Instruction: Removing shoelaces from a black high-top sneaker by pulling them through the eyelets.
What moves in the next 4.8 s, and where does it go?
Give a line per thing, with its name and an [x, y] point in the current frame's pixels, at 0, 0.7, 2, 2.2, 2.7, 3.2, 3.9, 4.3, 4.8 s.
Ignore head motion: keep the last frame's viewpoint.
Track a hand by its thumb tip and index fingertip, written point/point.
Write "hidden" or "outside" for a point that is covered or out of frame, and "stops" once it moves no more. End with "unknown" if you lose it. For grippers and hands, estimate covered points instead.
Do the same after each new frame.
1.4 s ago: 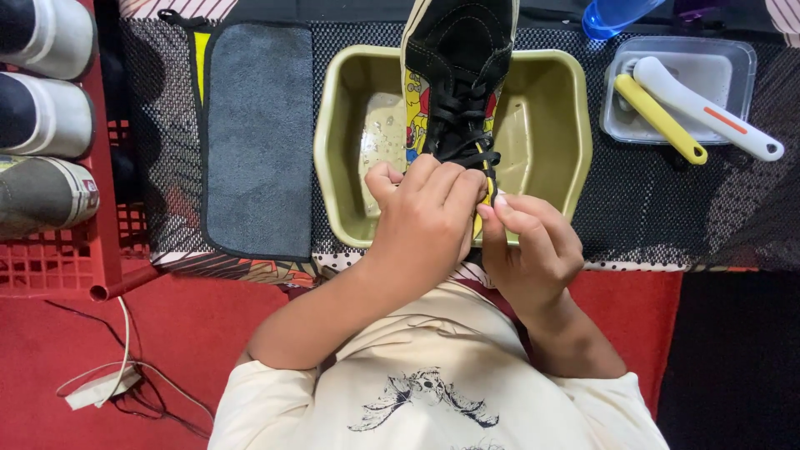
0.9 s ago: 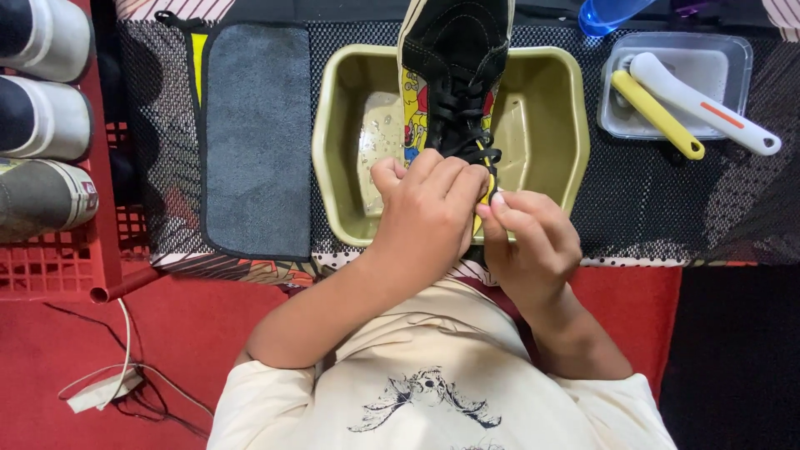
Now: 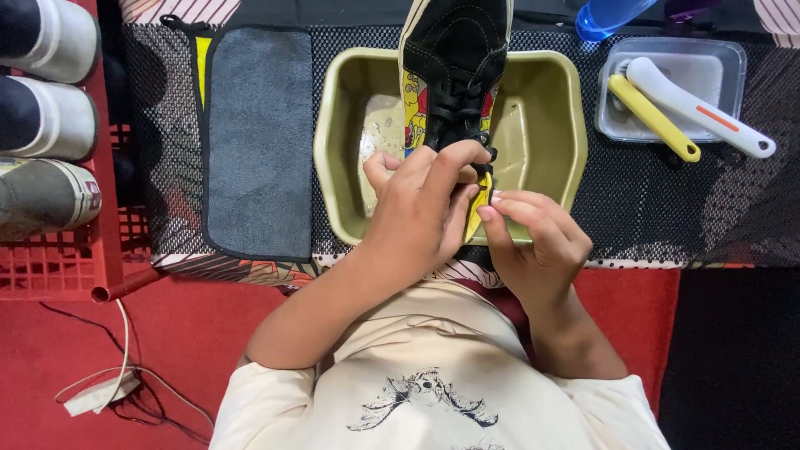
black shoelace: [460, 126] [461, 126] [462, 129] [462, 128] [459, 145] [459, 145] [456, 145] stops
left hand: [469, 186]/[486, 153] [472, 183]/[494, 165] [462, 193]/[484, 174] [461, 196]/[485, 169] [441, 190]/[396, 210] [425, 184]/[391, 215] [391, 186]/[384, 205] [394, 190]/[403, 183] [404, 195]/[390, 186]
right hand: [482, 202]/[491, 206] [499, 205]/[507, 192] [528, 175]/[521, 185] [550, 176]/[545, 178] [507, 182]/[506, 191] [525, 183]/[525, 193] [526, 180]/[527, 194] [526, 183]/[527, 195] [525, 182]/[527, 188]

